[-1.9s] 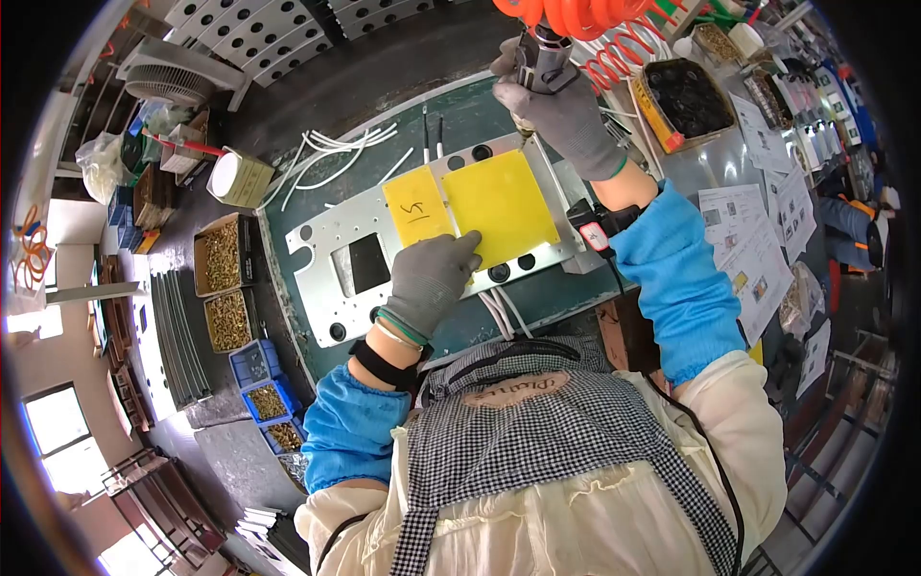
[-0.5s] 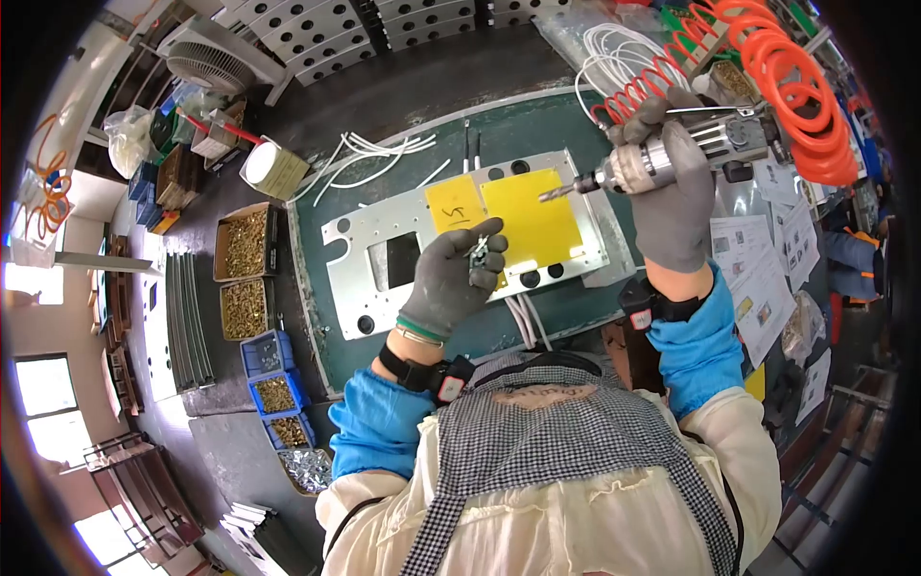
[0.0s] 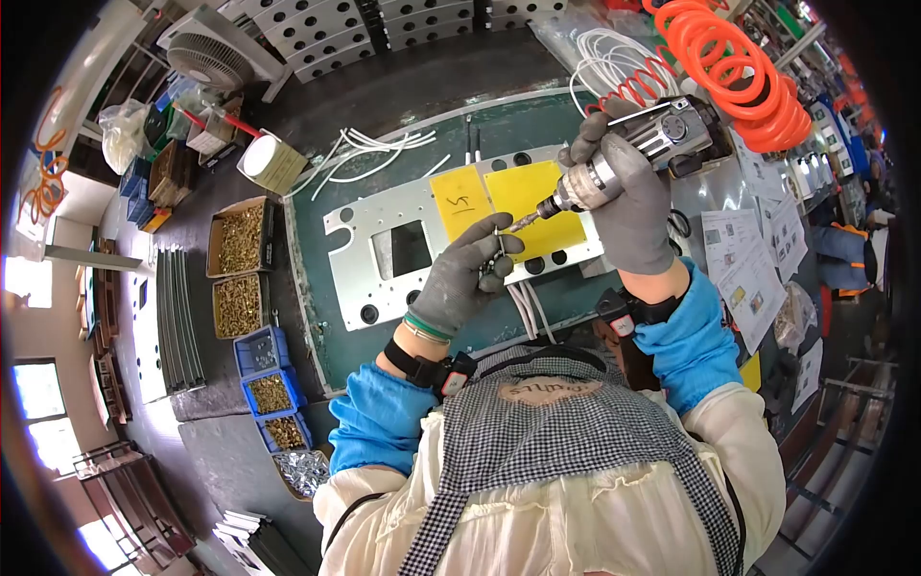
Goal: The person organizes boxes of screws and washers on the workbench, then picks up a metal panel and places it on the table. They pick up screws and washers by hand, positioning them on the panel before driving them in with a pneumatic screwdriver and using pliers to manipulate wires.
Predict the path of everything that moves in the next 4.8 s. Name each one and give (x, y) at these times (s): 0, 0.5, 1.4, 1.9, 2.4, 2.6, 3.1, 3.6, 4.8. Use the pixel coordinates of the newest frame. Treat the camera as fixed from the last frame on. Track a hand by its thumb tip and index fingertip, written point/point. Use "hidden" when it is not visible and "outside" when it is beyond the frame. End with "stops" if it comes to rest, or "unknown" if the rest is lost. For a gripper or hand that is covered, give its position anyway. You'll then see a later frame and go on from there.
pneumatic screwdriver with orange coiled hose: (630, 158) (636, 173) (632, 179) (587, 210) (589, 208) (590, 210) (564, 207) (568, 210) (547, 102)
left hand: (491, 238)/(506, 226) (483, 219)/(498, 225) (503, 244)/(511, 240) (494, 237)/(503, 236) (480, 224)/(494, 230) (507, 220)/(512, 224) (520, 228)/(518, 231) (481, 218)/(495, 221) (511, 217)/(504, 202)
right hand: (611, 144)/(612, 107) (612, 156)/(615, 114) (620, 166)/(616, 137) (543, 220)/(552, 180) (546, 215)/(553, 173) (548, 215)/(558, 172) (523, 220)/(529, 185) (526, 217)/(531, 178) (509, 104)/(527, 75)

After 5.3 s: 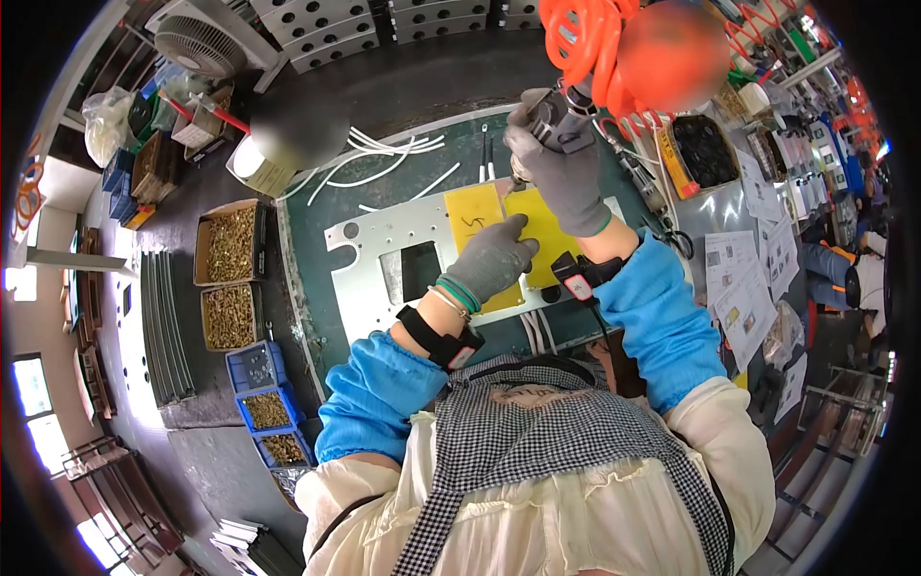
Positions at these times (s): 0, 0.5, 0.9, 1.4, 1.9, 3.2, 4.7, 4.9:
pneumatic screwdriver with orange coiled hose: (557, 124) (548, 121) (547, 126) (691, 189) (737, 257) (723, 228) (761, 293) (756, 304)
handful of silver screws: hidden (494, 248) (491, 259) (522, 260) (567, 274) (574, 258) (578, 293) (595, 297)
left hand: (533, 245)/(520, 230) (496, 226)/(512, 222) (488, 241)/(505, 231) (517, 245)/(537, 232) (562, 254)/(582, 251) (584, 251)/(587, 250) (597, 264)/(604, 264) (609, 274)/(617, 274)
right hand: (513, 137)/(525, 103) (505, 136)/(515, 111) (503, 138)/(513, 109) (677, 165)/(684, 132) (728, 239)/(734, 209) (704, 220)/(709, 195) (764, 279)/(774, 251) (759, 290)/(770, 263)

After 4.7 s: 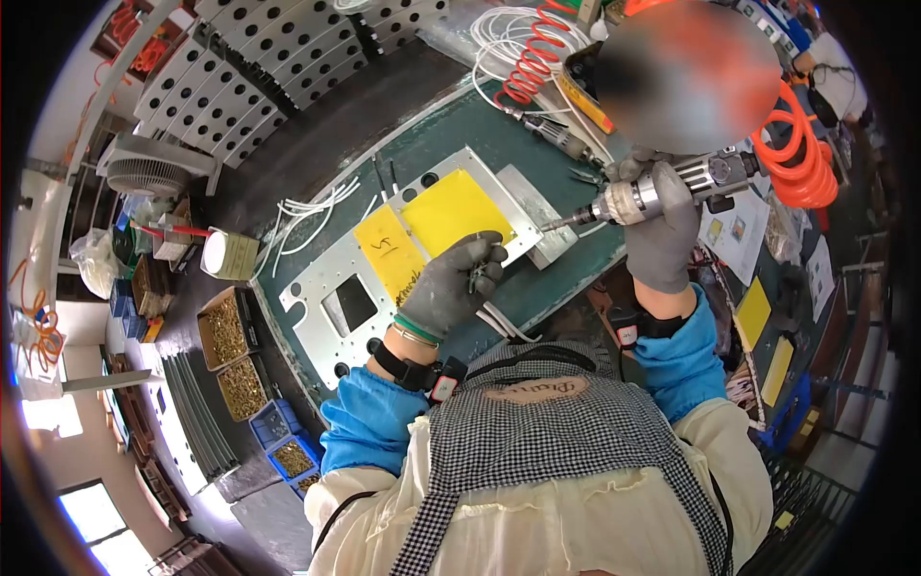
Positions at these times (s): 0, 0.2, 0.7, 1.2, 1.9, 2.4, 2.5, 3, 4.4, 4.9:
pneumatic screwdriver with orange coiled hose: (665, 190) (662, 205) (659, 207) (644, 200) (670, 173) (517, 129) (468, 127) (376, 125) (347, 137) (339, 152)
handful of silver screws: (476, 274) (497, 272) hidden hidden hidden hidden hidden hidden hidden hidden
left hand: (482, 240)/(497, 236) (500, 244)/(515, 240) (385, 285)/(401, 272) (498, 261)/(519, 255) (525, 259)/(534, 249) (371, 289)/(370, 274) (381, 274)/(375, 245) (393, 260)/(389, 234) (408, 322)/(393, 297) (414, 329)/(401, 302)
right hand: (657, 172)/(659, 134) (656, 188)/(659, 149) (658, 187)/(641, 164) (618, 188)/(610, 162) (645, 176)/(644, 150) (496, 113)/(500, 75) (441, 120)/(446, 81) (353, 137)/(354, 104) (326, 177)/(322, 148) (325, 191)/(316, 159)

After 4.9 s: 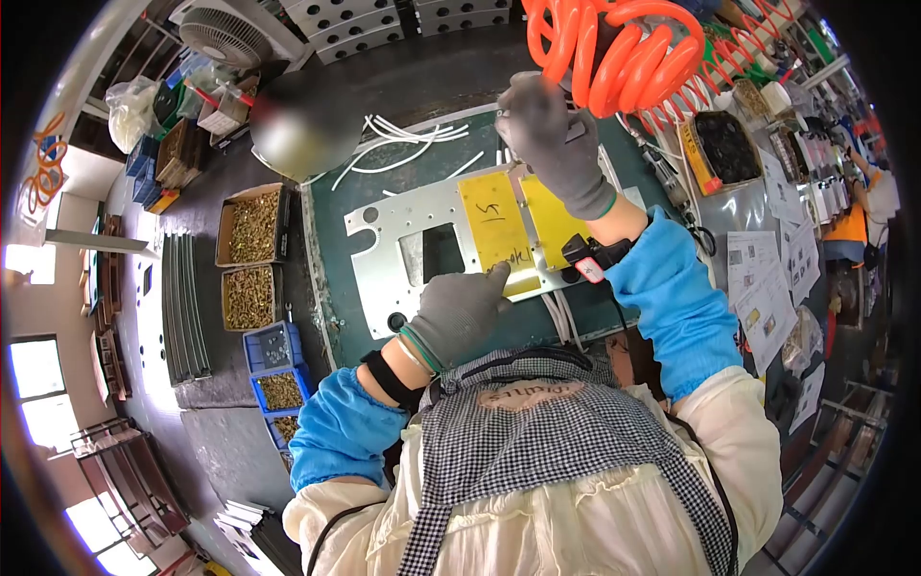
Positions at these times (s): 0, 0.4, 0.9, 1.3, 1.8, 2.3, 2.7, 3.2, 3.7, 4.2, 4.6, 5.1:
pneumatic screwdriver with orange coiled hose: (544, 98) (570, 101) (656, 151) (702, 182) (618, 110) (567, 96) (522, 76) (531, 76) (527, 84) (524, 91) (528, 94) (520, 101)
left hand: (503, 306)/(496, 273) (507, 305)/(503, 277) (509, 315)/(496, 273) (520, 303)/(507, 277) (523, 301)/(507, 277) (521, 301)/(508, 276) (517, 300)/(507, 275) (514, 295)/(505, 267) (499, 277)/(497, 256) (501, 282)/(503, 248) (508, 274)/(536, 251) (498, 278)/(536, 252)
right hand: (503, 127)/(513, 90) (519, 115)/(531, 80) (616, 138)/(642, 100) (670, 163)/(687, 125) (567, 109)/(592, 75) (518, 112)/(533, 78) (482, 108)/(491, 78) (490, 106)/(499, 70) (484, 108)/(495, 82) (483, 116)/(497, 87) (487, 116)/(498, 89) (480, 123)/(492, 90)

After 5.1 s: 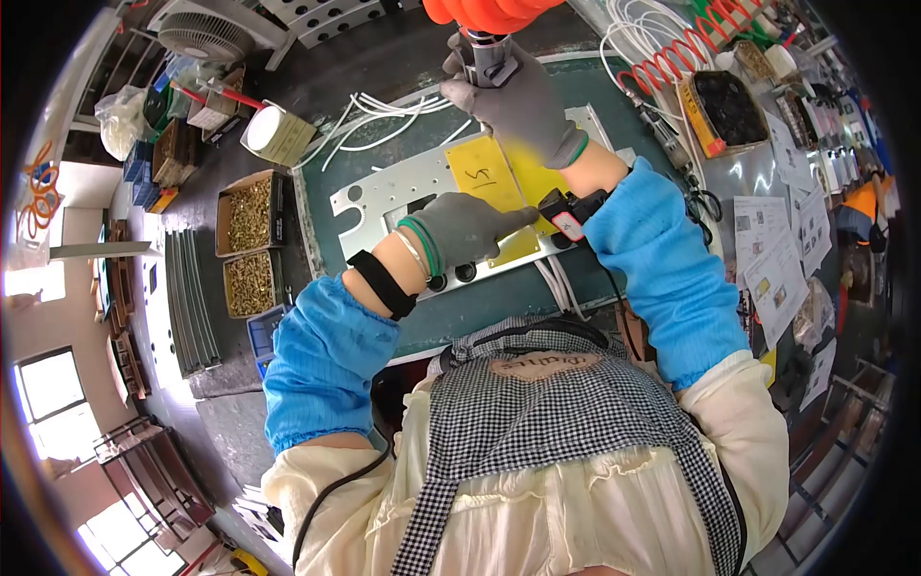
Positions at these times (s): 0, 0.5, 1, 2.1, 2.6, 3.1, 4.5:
pneumatic screwdriver with orange coiled hose: (486, 63) (495, 48) (493, 44) (502, 23) (493, 36) (489, 35) (549, 209)
left hand: (484, 248)/(524, 220) (482, 248)/(525, 217) (482, 244)/(528, 215) (477, 243)/(527, 216) (482, 244)/(524, 217) (481, 246)/(524, 217) (490, 225)/(492, 214)
right hand: (444, 91)/(456, 56) (449, 79)/(461, 50) (448, 81)/(460, 52) (459, 65)/(468, 37) (447, 72)/(459, 43) (448, 75)/(464, 54) (501, 231)/(507, 181)

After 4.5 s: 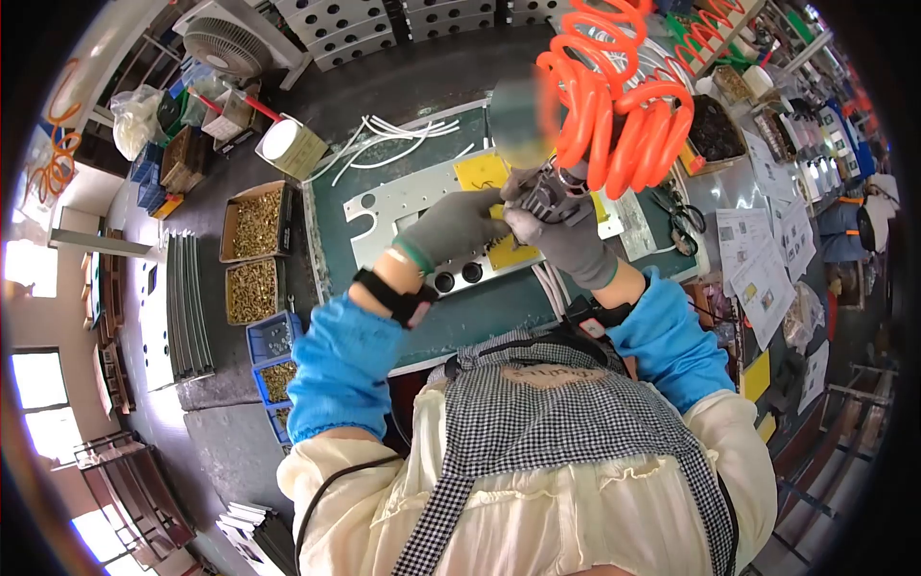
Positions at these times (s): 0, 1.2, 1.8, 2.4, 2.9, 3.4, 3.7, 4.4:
pneumatic screwdriver with orange coiled hose: (553, 199) (548, 203) (564, 197) (585, 160) (600, 189) (552, 209) (514, 225) (575, 180)
handful of silver screws: hidden (461, 241) (486, 246) (484, 244) (492, 241) (487, 244) (484, 243) (478, 241)
left hand: (497, 225)/(498, 219) (455, 220)/(468, 212) (498, 219)/(504, 228) (481, 206)/(500, 224) (494, 215)/(502, 236) (499, 230)/(501, 246) (483, 252)/(483, 254) (497, 230)/(504, 236)
right hand: (512, 219)/(517, 175) (509, 223)/(515, 185) (526, 215)/(533, 175) (566, 151)/(576, 123) (562, 187)/(572, 140) (503, 228)/(507, 189) (472, 242)/(476, 205) (551, 162)/(549, 129)

